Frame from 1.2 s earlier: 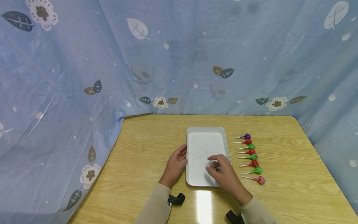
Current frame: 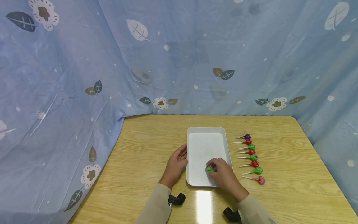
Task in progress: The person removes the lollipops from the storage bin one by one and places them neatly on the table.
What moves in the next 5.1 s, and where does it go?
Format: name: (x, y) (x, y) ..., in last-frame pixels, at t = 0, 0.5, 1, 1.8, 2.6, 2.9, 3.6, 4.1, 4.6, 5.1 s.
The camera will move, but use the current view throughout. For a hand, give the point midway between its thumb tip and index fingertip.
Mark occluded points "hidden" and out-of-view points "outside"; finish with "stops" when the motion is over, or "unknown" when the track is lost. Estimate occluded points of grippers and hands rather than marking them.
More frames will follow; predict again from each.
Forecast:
green lollipop: (209, 169) (208, 170) (208, 169) (210, 165) (219, 164) (224, 163) (234, 165) (242, 167) (252, 170) (261, 176)
right hand: (209, 171) (209, 167) (211, 166) (212, 165) (221, 165) (226, 163) (236, 165) (244, 167) (254, 171) (264, 177)

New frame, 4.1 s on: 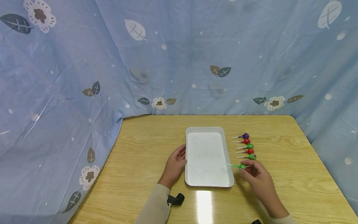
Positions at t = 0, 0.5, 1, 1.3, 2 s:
green lollipop: (241, 167) (251, 170) (259, 176) (260, 182) (256, 182)
right hand: (242, 167) (252, 170) (262, 176) (264, 183) (261, 186)

